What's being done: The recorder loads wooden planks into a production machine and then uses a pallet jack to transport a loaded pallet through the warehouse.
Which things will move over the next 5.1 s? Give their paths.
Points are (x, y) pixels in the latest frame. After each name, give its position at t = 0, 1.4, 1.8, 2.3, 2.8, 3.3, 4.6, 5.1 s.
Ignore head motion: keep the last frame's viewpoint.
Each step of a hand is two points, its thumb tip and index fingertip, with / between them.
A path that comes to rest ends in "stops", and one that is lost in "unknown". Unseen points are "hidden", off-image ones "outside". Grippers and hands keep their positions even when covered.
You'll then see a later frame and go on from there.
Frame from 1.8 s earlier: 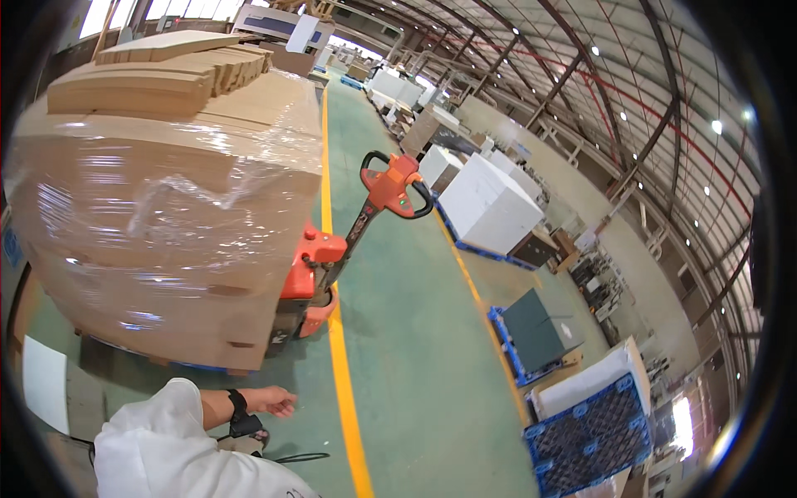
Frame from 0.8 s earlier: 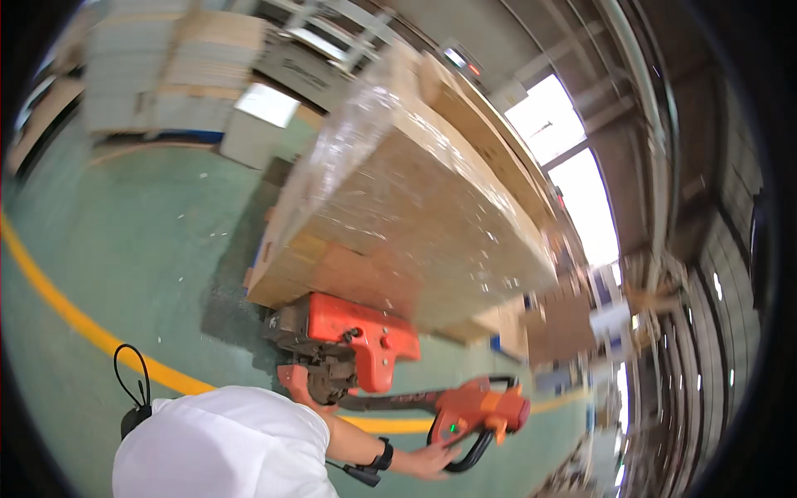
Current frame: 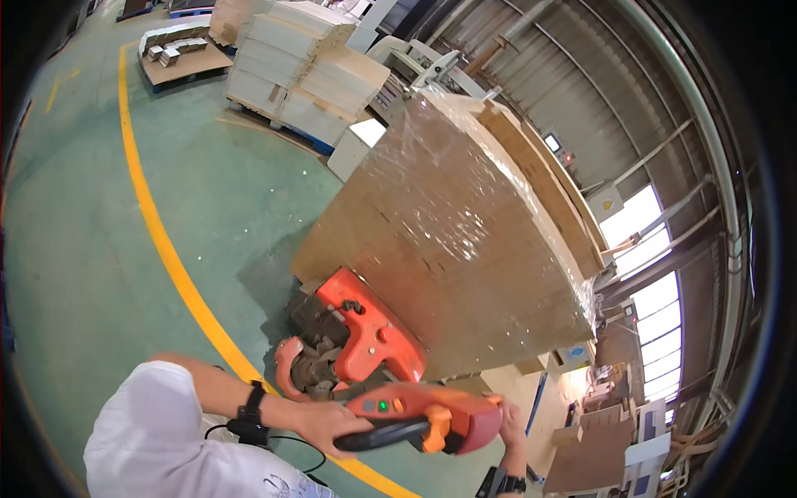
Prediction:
red electric pallet jack: (374, 373) (370, 347) (369, 334) (366, 336) (370, 332) (376, 335) (363, 353) (363, 353)
plastic-wrapped pallet of planks: (455, 249) (500, 264) (494, 246) (491, 239) (492, 248) (471, 246) (432, 194) (432, 194)
left hand: (351, 456)/(373, 432) (350, 391)/(363, 359) (342, 363)/(353, 338) (340, 360)/(353, 337) (344, 355)/(347, 335) (351, 352)/(356, 333) (277, 200)/(282, 205) (153, 115)/(153, 119)
right hand: (502, 399)/(488, 400) (483, 382)/(466, 390) (482, 360)/(465, 375) (477, 355)/(463, 370) (479, 358)/(461, 372) (467, 367)/(461, 378) (337, 306)/(324, 316) (307, 233)/(301, 237)

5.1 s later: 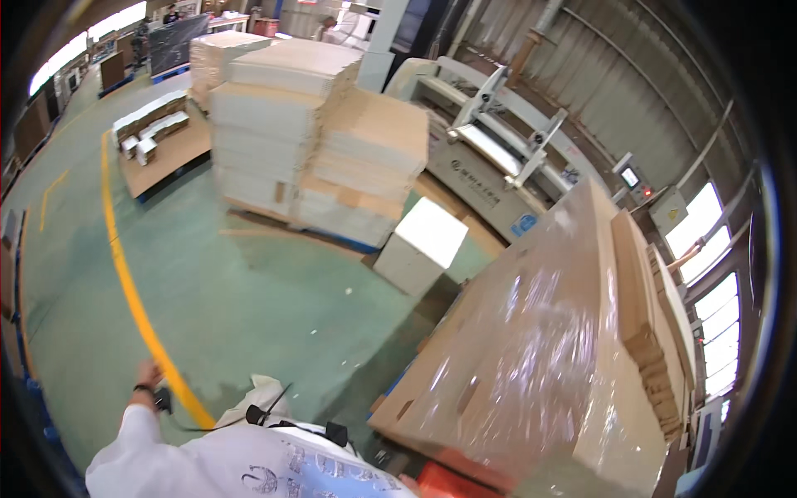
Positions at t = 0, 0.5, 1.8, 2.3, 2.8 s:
bundle of brown wooden planks: (638, 305) (638, 305) (638, 305) (622, 298) (627, 286)
bundle of brown wooden planks: (625, 311) (625, 311) (625, 311) (610, 301) (616, 288)
left hand: (151, 357)/(155, 360) (391, 216)/(389, 221) (642, 226)/(633, 238) (638, 234)/(631, 247) (638, 219)/(637, 228)
right hand: (400, 477)/(394, 478) (454, 406)/(446, 409) (670, 321)/(661, 359) (650, 329)/(645, 353) (668, 319)/(665, 344)

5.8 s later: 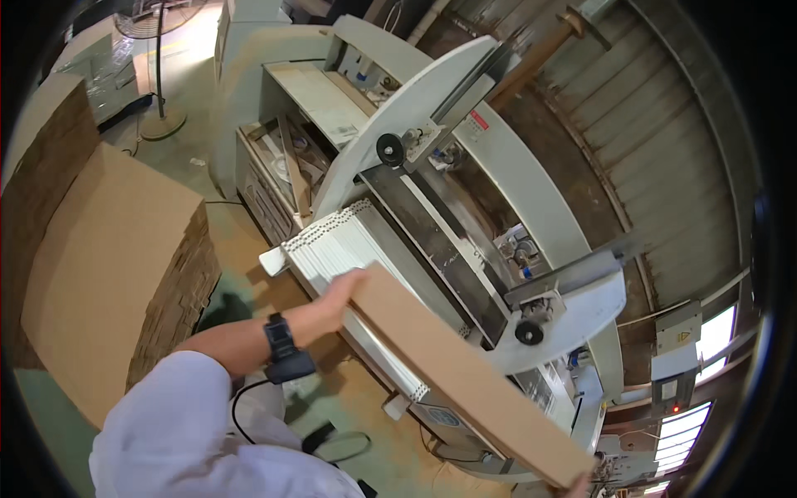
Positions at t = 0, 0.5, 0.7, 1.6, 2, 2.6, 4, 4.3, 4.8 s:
bundle of brown wooden planks: (467, 380) (348, 327) (335, 319) (343, 318) (336, 322) (347, 321) (531, 171) (484, 198) (448, 218)
bundle of brown wooden planks: (455, 388) (380, 286) (394, 300) (405, 320) stops
left hand: (365, 269)/(374, 275) (282, 225)/(287, 232) (251, 215)/(255, 221) (295, 277)/(295, 251) (289, 276)/(294, 254) (306, 239)/(309, 256) (537, 141)/(522, 150) (497, 176)/(468, 184) (457, 197)/(439, 204)

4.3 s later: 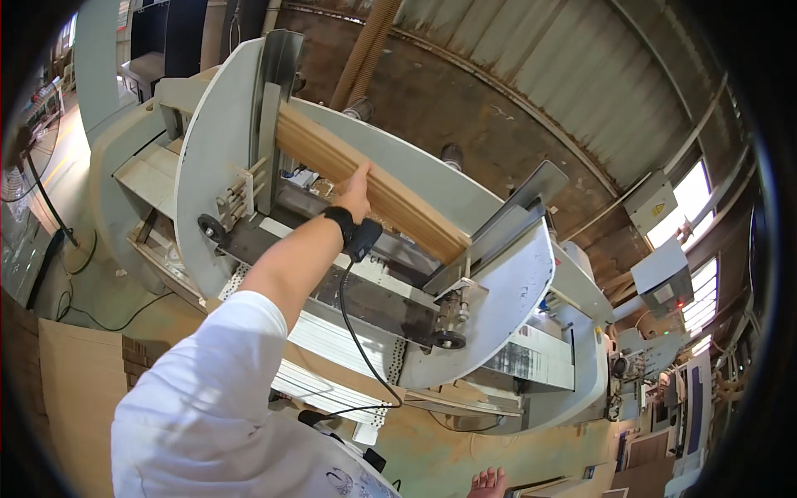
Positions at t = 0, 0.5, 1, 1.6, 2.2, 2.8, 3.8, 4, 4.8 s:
bundle of brown wooden planks: (374, 187) (348, 223) (345, 241) (358, 236) stops
bundle of brown wooden planks: (326, 369) (326, 369) (326, 369) (326, 369) (304, 369) (348, 325) (426, 117) (412, 163) (364, 218)
left hand: (371, 163)/(348, 182) (341, 204)/(330, 214) (331, 226)/(311, 233) (221, 346)/(218, 355) (218, 310)/(220, 314) (319, 302)/(326, 298) (423, 91)/(416, 106) (407, 136)/(397, 154) (306, 345)/(316, 352)
right hand: (504, 476)/(497, 467) (474, 466)/(466, 458) (476, 463)/(467, 458) (435, 414)/(427, 418) (418, 405)/(412, 404) (448, 429)/(427, 422) (496, 482)/(493, 470) (480, 487)/(477, 477) (432, 461)/(423, 459)

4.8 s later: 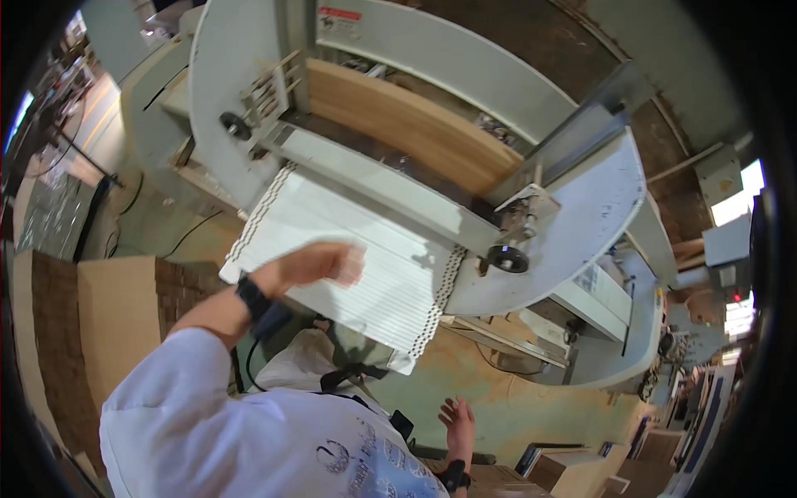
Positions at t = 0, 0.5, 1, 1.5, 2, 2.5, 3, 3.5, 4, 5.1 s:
bundle of white-edged drilled planks: (324, 305) (300, 313) (260, 287) (260, 298) (270, 312) (276, 332) (236, 390) (202, 400) (231, 296) (46, 381)
left hand: (349, 249)/(360, 259) (236, 245)/(236, 241) (249, 238)/(250, 226) (259, 245)/(259, 235) (280, 276)/(276, 241) (313, 331)/(339, 303) (346, 374)/(355, 359) (276, 370)/(288, 367) (252, 422)/(247, 413) (127, 427)/(100, 412)
right hand: (465, 403)/(457, 398) (436, 347)/(438, 341) (458, 338)/(457, 331) (444, 349)/(454, 345) (430, 351)/(445, 351) (429, 343)/(442, 332) (345, 342)/(347, 325) (313, 352)/(319, 343) (287, 295)/(289, 263) (80, 430)/(73, 403)

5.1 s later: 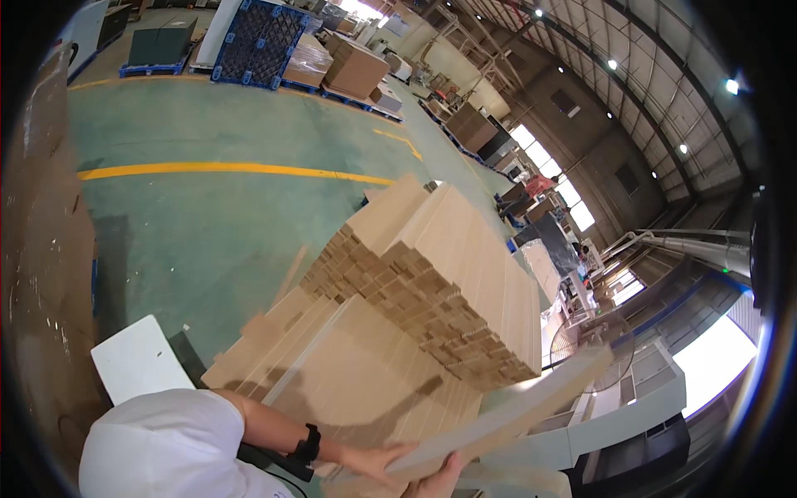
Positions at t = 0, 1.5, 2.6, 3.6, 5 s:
bundle of white-edged drilled planks: (498, 423) (406, 213) (414, 214) hidden hidden
left hand: (394, 485)/(415, 446) (410, 215)/(400, 226) (413, 212)/(407, 218) (454, 452)/(452, 450) outside
right hand: (456, 456)/(458, 440) (338, 358)/(360, 356) (326, 367)/(349, 364) (358, 481)/(359, 480) outside

